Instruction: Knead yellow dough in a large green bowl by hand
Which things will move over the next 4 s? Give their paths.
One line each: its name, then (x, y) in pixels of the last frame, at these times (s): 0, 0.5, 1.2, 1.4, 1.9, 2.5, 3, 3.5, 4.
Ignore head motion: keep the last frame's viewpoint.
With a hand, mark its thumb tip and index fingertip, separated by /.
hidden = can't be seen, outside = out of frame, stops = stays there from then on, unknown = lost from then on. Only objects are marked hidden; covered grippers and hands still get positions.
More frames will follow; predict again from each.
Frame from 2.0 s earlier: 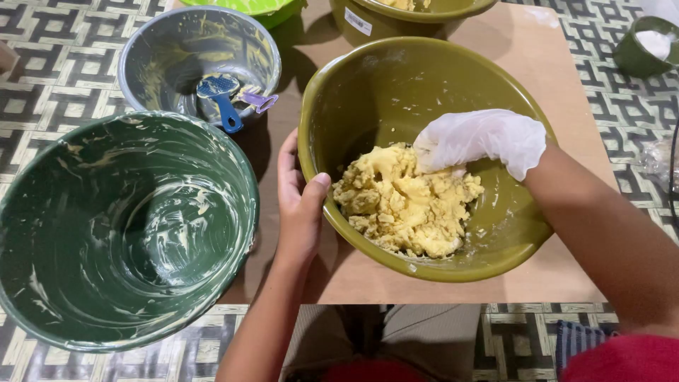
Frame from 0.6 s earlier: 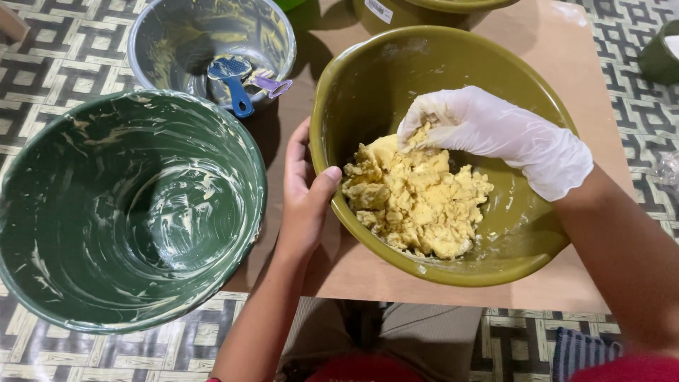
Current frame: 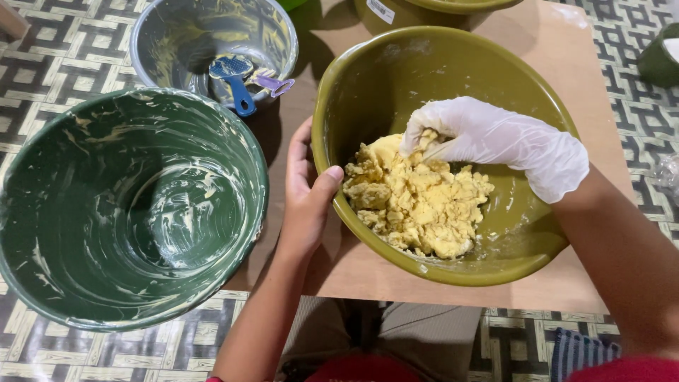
right hand: (415, 161)/(403, 142) (388, 169)/(371, 145) (431, 158)/(429, 153) (455, 156)/(435, 120) (436, 130)/(438, 134) (427, 146)/(426, 145) (439, 139)/(410, 107) (424, 116)/(438, 126) (436, 110)/(442, 138)

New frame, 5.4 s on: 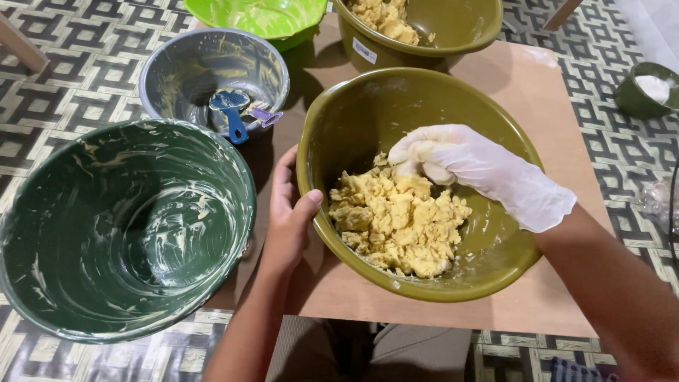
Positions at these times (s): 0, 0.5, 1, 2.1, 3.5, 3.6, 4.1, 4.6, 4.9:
right hand: (407, 146)/(398, 157) (405, 166)/(386, 141) (421, 120)/(434, 152) (430, 122)/(443, 150) (423, 120)/(422, 124) (424, 116)/(422, 122) (420, 137)/(410, 119) (410, 196)/(394, 177) (394, 184)/(384, 174)

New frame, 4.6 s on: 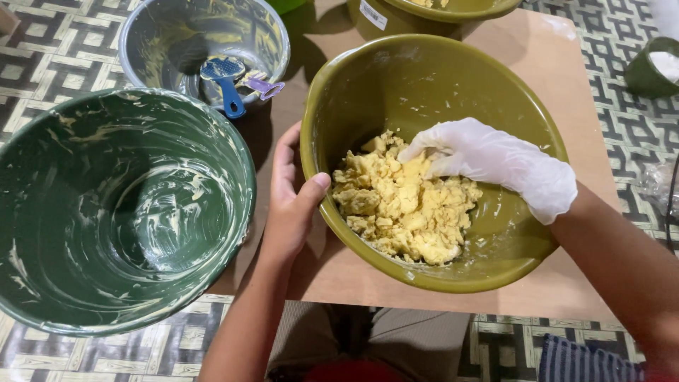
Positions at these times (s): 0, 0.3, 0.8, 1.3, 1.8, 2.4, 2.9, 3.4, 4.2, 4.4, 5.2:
right hand: (425, 178)/(407, 157) (409, 165)/(398, 154) (404, 182)/(403, 167) (416, 157)/(398, 160) (408, 171)/(400, 163) (405, 169)/(393, 149) (408, 143)/(406, 158) (421, 126)/(406, 128) (438, 100)/(447, 146) (428, 115)/(418, 134) (443, 87)/(470, 130)

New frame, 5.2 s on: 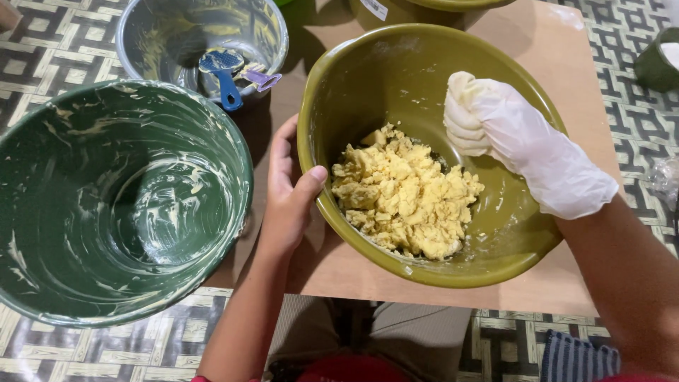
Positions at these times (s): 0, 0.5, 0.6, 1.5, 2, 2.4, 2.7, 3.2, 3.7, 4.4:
left hand: (322, 167)/(301, 114) (322, 168)/(304, 116) (321, 169)/(304, 116) (321, 169)/(304, 117) (323, 171)/(305, 119) (301, 154)/(304, 111) (264, 121)/(305, 97) (274, 130)/(306, 103) (279, 128)/(314, 101) (283, 134)/(312, 106)
right hand: (445, 79)/(473, 123) (430, 108)/(429, 118) (434, 100)/(437, 124) (432, 99)/(450, 122) (430, 114)/(423, 104) (491, 112)/(470, 79) (487, 136)/(485, 134) (520, 139)/(512, 122) (461, 159)/(451, 175) (468, 174)/(437, 174)

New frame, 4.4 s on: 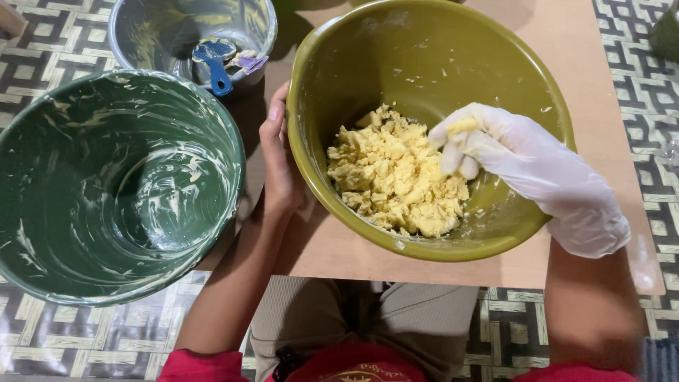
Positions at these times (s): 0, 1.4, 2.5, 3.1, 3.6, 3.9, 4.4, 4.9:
right hand: (464, 142)/(432, 144) (462, 129)/(451, 86) (476, 102)/(456, 91) (467, 117)/(493, 97) (483, 96)/(463, 80) (483, 85)/(461, 92) (465, 124)/(463, 72) (483, 95)/(454, 107)

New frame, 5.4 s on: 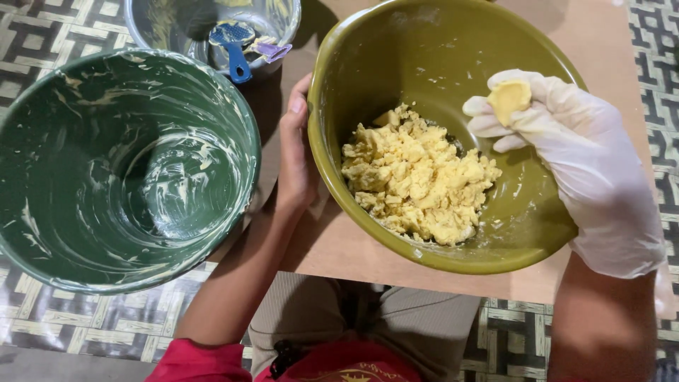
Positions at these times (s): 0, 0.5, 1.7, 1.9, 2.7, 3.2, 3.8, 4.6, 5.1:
large olive-green mixing bowl: (451, 133) (450, 132) (457, 131) (457, 132) (456, 133) (461, 133) (461, 134) (436, 125) (433, 126)
crumbly yellow dough: (419, 177) (419, 176) (425, 175) (423, 176) (419, 176) (418, 176) (421, 176) (403, 169) (400, 171)
left hand: (298, 101)/(327, 74) (298, 100)/(326, 73) (302, 100)/(332, 74) (301, 102)/(331, 75) (299, 101)/(331, 76) (301, 99)/(332, 73) (303, 103)/(330, 73) (284, 101)/(302, 43) (273, 94)/(282, 40)
right hand: (510, 101)/(490, 86) (511, 102)/(510, 87) (513, 122)/(516, 146) (505, 125)/(472, 115) (468, 168)/(473, 158) (461, 202)/(446, 184) (461, 164)/(454, 124) (435, 134)/(474, 156) (426, 156)/(419, 136)

